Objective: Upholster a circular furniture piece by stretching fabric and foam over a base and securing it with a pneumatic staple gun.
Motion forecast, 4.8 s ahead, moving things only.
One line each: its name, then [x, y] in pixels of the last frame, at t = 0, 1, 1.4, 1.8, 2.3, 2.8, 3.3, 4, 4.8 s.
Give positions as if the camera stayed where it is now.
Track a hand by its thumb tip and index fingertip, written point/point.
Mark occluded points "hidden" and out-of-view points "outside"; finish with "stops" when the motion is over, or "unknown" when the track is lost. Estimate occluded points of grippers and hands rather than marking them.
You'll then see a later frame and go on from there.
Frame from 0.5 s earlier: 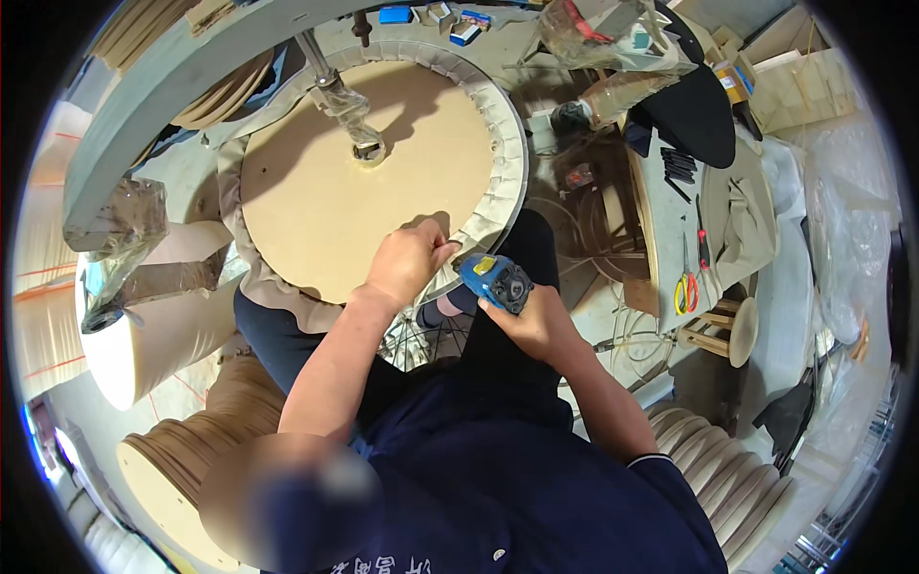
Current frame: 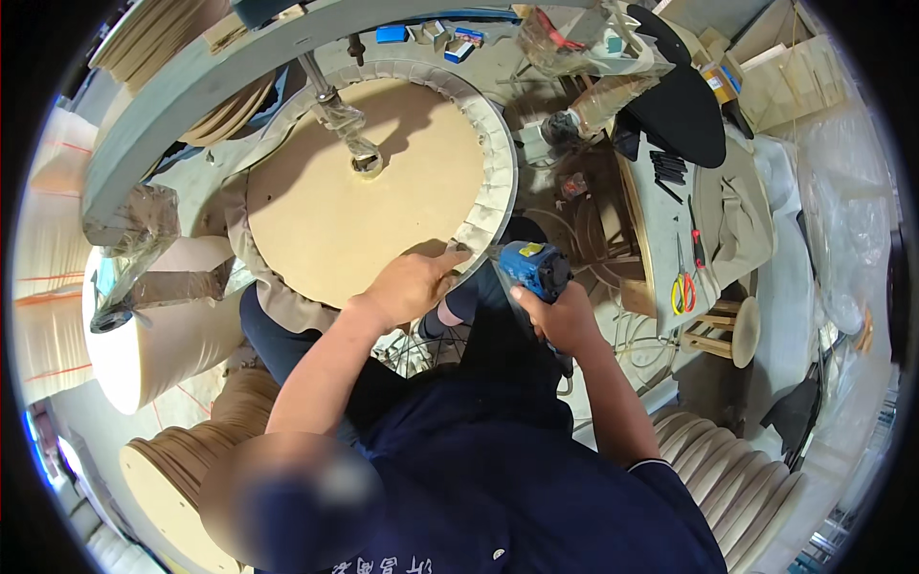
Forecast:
blue pneumatic staple gun: [531, 268] [511, 264] [500, 287] [485, 282] [520, 275] [485, 288] [523, 273] [479, 286] [488, 265]
left hand: [460, 277]/[466, 255] [458, 247]/[456, 225] [442, 265]/[441, 258] [451, 252]/[437, 250] [445, 278]/[455, 255] [443, 256]/[429, 255] [458, 277]/[464, 252] [448, 254]/[431, 253] [460, 235]/[440, 240]
right hand: [516, 294]/[525, 307] [499, 288]/[511, 293] [493, 309]/[507, 305] [477, 308]/[485, 291] [508, 303]/[514, 302] [471, 314]/[483, 300] [508, 296]/[522, 312] [469, 314]/[485, 301] [480, 293]/[492, 281]

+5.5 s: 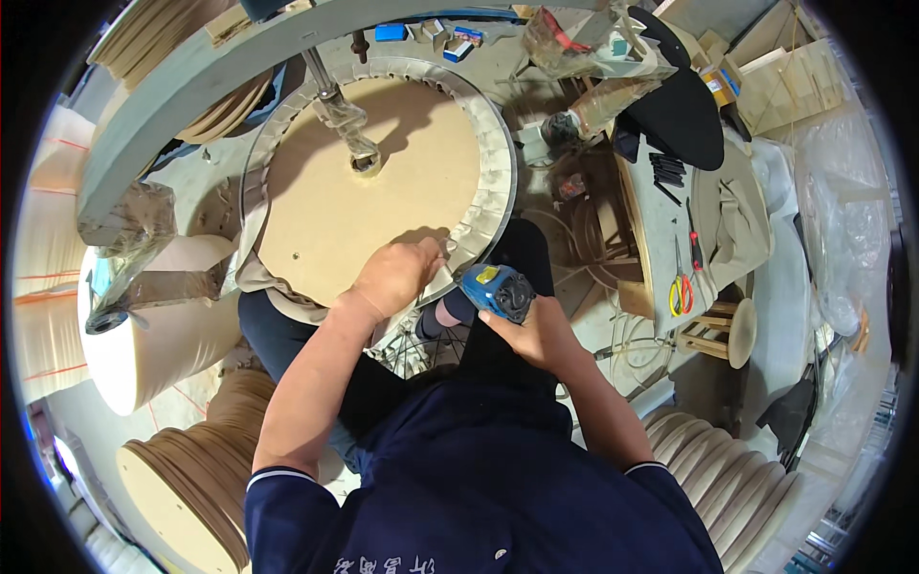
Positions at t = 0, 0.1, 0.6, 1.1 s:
blue pneumatic staple gun: [497, 290] [487, 288] [489, 270] [496, 289]
left hand: [437, 267]/[435, 256] [440, 257]/[432, 252] [449, 240]/[435, 238] [438, 261]/[431, 256]
right hand: [488, 319]/[496, 304] [482, 318]/[490, 302] [481, 294]/[497, 293] [489, 317]/[495, 304]

